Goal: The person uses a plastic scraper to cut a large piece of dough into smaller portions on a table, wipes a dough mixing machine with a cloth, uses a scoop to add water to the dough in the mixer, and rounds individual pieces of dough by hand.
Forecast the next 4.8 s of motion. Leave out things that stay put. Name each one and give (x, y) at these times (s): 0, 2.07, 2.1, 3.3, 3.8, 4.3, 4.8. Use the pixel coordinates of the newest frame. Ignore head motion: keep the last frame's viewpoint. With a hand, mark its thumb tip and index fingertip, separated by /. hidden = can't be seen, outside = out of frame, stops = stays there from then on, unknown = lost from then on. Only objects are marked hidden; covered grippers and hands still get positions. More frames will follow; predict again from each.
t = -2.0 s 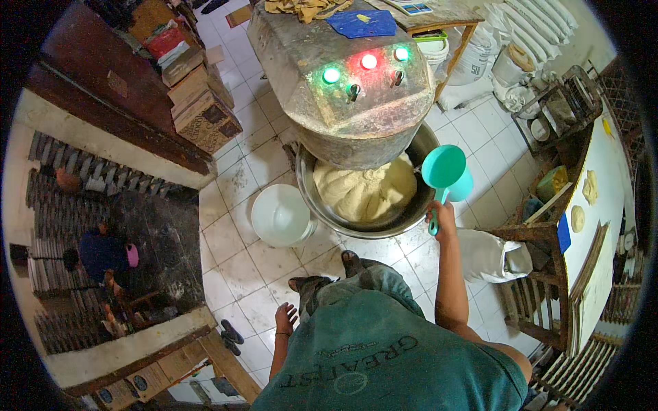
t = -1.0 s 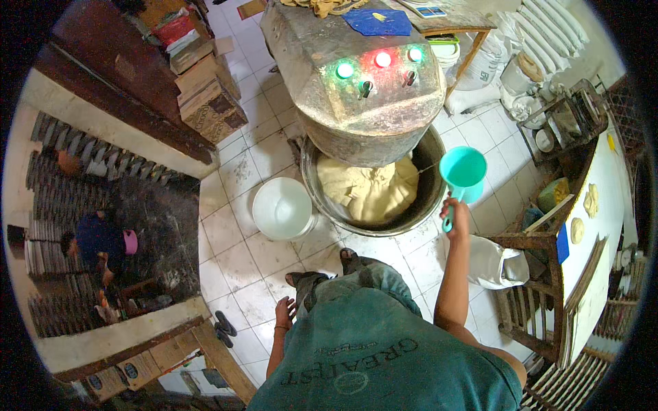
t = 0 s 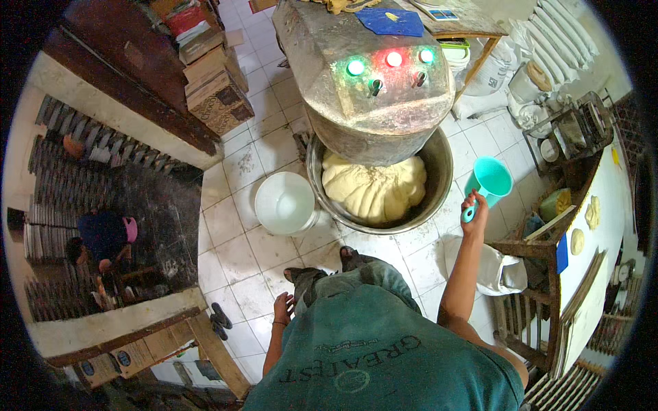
teal plastic water scoop: (489, 181) (494, 191) (492, 190) (466, 177) (462, 174) (469, 181) (460, 182)
right hand: (477, 193)/(476, 192) (472, 202)/(473, 201) (470, 203)/(471, 202) (444, 199)/(444, 197) (454, 194)/(451, 190) (446, 203)/(447, 201) (447, 206)/(445, 202)

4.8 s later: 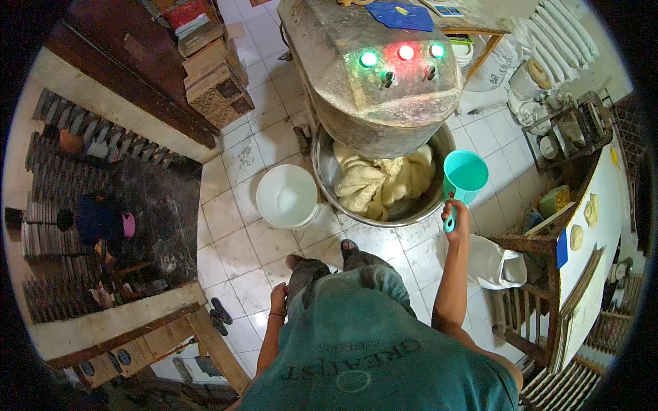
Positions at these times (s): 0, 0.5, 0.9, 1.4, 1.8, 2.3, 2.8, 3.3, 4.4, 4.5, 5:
teal plastic water scoop: (464, 177) (300, 210) (278, 197) (296, 197) stops
blue plastic dough scraper: (561, 248) (561, 248) (561, 248) (561, 248) (561, 248) (561, 248) (557, 249) (559, 255) (428, 215) (415, 192) (399, 171)
left hand: (283, 284)/(286, 282) (250, 284)/(254, 284) (225, 268)/(229, 270) (253, 248)/(254, 248) (314, 257)/(315, 254) (453, 282)/(450, 280) (549, 235)/(543, 241) (544, 249)/(542, 248) (365, 263)/(362, 251) (320, 267)/(319, 261) (263, 310)/(265, 312)
right hand: (453, 199)/(451, 195) (309, 246)/(311, 242) (272, 203)/(269, 208) (335, 304)/(330, 306) (331, 335)/(321, 330) (403, 338)/(388, 335) (427, 346)/(423, 341) (452, 347)/(442, 344) (426, 217)/(426, 211) (414, 194)/(413, 191) (388, 172)/(389, 175)

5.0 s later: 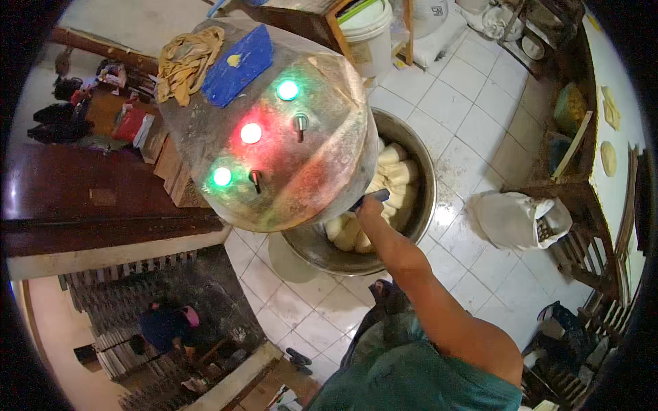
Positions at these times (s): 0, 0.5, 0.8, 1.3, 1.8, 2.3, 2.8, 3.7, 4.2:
blue plastic dough scraper: (372, 198) (372, 188) (387, 191) (384, 221) (369, 202) (374, 198) (374, 191) (362, 210) (389, 219)
left hand: (311, 368)/(316, 367) (300, 360)/(307, 356) (289, 361)/(295, 355) (269, 332)/(272, 330) (251, 350)/(253, 346) (270, 348)/(272, 341) unknown
right hand: (367, 197)/(371, 197) (366, 195)/(372, 195) (383, 198)/(389, 193) (384, 220)/(389, 221) (371, 199)/(374, 203) (370, 198)/(374, 202) (371, 194)/(373, 199) (366, 213)/(371, 210) (391, 218)/(396, 218)

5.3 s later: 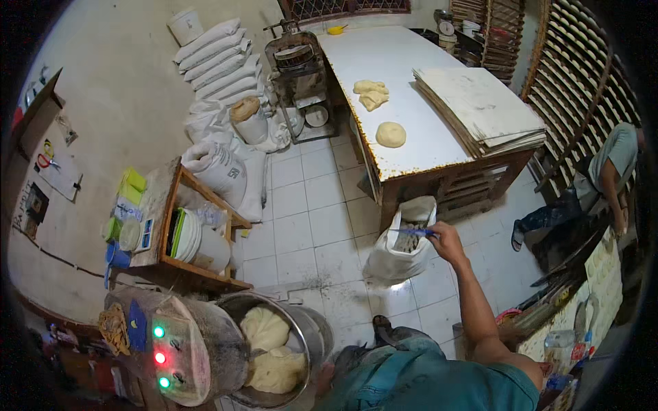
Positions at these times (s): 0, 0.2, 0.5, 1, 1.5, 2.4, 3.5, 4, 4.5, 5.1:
blue plastic dough scraper: (413, 232) (434, 179) (438, 153) (430, 144) stops
round dough ball: (390, 135) (390, 135) (390, 135) (390, 135) (393, 132) (394, 128) (272, 342) hidden hidden hidden
folded wedge-shaped dough piece: (373, 101) (373, 101) (373, 101) (373, 101) (376, 106) (313, 245) hidden hidden hidden hidden
left hand: (336, 369)/(335, 364) (333, 332)/(335, 329) (328, 263)/(329, 263) (346, 137)/(345, 136) (378, 112)/(375, 112) (308, 255)/(307, 253) (308, 358)/(303, 357) (288, 300)/(287, 301) (295, 254)/(293, 263) (295, 245)/(294, 253)
right hand: (431, 238)/(429, 230) (447, 189)/(445, 181) (445, 162)/(443, 150) (416, 163)/(420, 151) (385, 147)/(397, 132) (395, 134)/(400, 123) (320, 326)/(312, 318) (335, 158)/(334, 154) (368, 102)/(370, 85) (380, 93)/(383, 89)

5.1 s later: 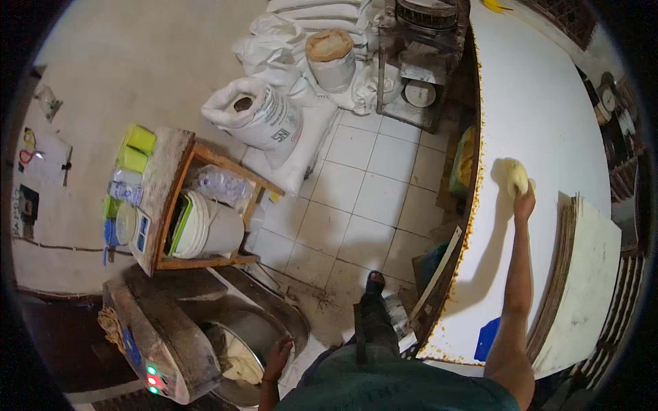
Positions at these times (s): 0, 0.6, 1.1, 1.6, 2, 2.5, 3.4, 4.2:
oblong dough piece: (516, 179) (258, 410) outside outside outside outside hidden hidden
left hand: (290, 345)/(289, 339) (259, 408)/(247, 388) outside outside outside outside outside outside/(270, 406)
right hand: (518, 187)/(524, 180) outside/(257, 402) outside outside outside (255, 399)/(243, 389) (281, 388)/(280, 380) (443, 372)/(453, 366)

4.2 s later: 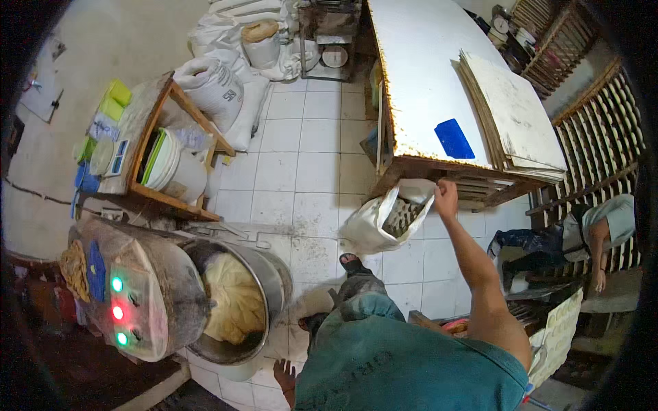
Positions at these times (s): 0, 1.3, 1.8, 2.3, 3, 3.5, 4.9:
blue plastic dough scraper: (453, 139) (240, 312) (246, 305) (239, 287) (239, 299) (242, 302) (245, 309)
left hand: (278, 361)/(278, 357) outside outside outside outside/(315, 408) outside outside
right hand: (435, 189)/(440, 183) (243, 307)/(243, 301) (248, 298)/(251, 293) (239, 280)/(239, 276) (240, 292)/(242, 287) (245, 294)/(247, 288) (248, 299)/(251, 297)

